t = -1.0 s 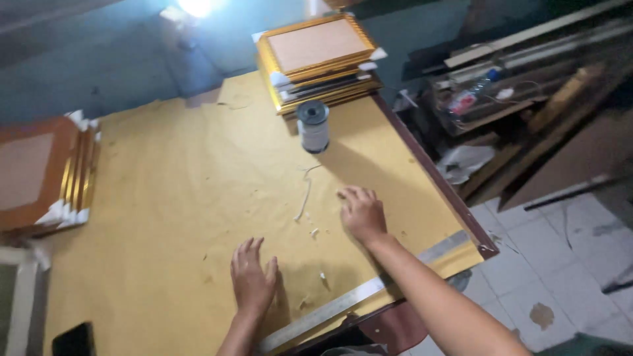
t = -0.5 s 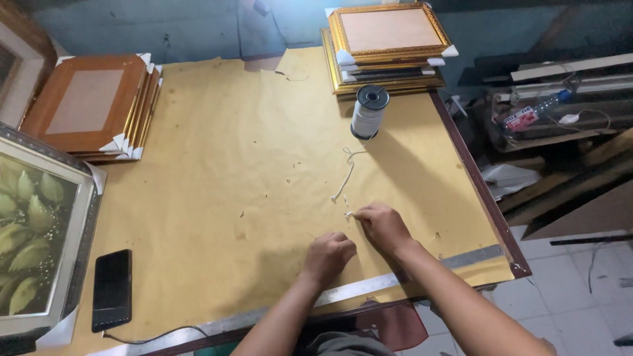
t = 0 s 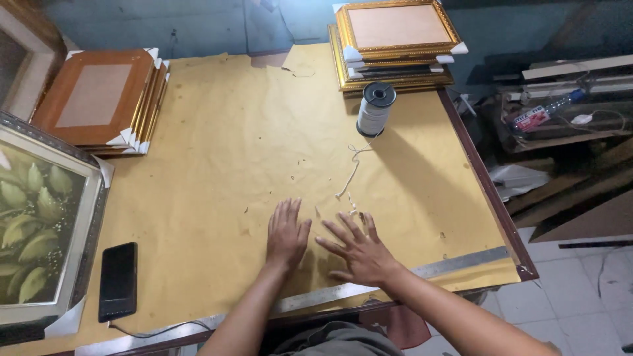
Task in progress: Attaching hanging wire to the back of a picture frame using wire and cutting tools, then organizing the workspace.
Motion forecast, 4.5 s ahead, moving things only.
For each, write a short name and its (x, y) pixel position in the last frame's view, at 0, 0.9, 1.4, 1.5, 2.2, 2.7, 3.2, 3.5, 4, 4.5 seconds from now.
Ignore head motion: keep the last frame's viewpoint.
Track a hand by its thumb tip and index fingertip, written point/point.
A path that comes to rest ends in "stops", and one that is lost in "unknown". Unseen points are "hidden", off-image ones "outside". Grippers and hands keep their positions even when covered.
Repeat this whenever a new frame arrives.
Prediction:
small white cord scraps: (352, 211) (383, 193) (398, 185) (398, 185) (403, 188) (397, 190) stops
loose end of white cord: (354, 170) (373, 157) (397, 154) stops
left hand: (309, 220)/(300, 200) (410, 179)/(388, 165) (247, 188)/(214, 196) (280, 186)/(249, 182) (365, 175)/(359, 156) (217, 213)/(204, 194) (217, 214)/(208, 194) (233, 223)/(214, 192) (219, 215)/(210, 197) (217, 217)/(205, 196)
right hand: (327, 273)/(318, 240) (446, 176)/(445, 166) (449, 171)/(440, 161) (449, 171)/(439, 160) (420, 171)/(426, 160) (340, 194)/(337, 188) (323, 198)/(330, 174) (317, 202)/(330, 173) (329, 194)/(333, 175) (329, 193)/(331, 174)

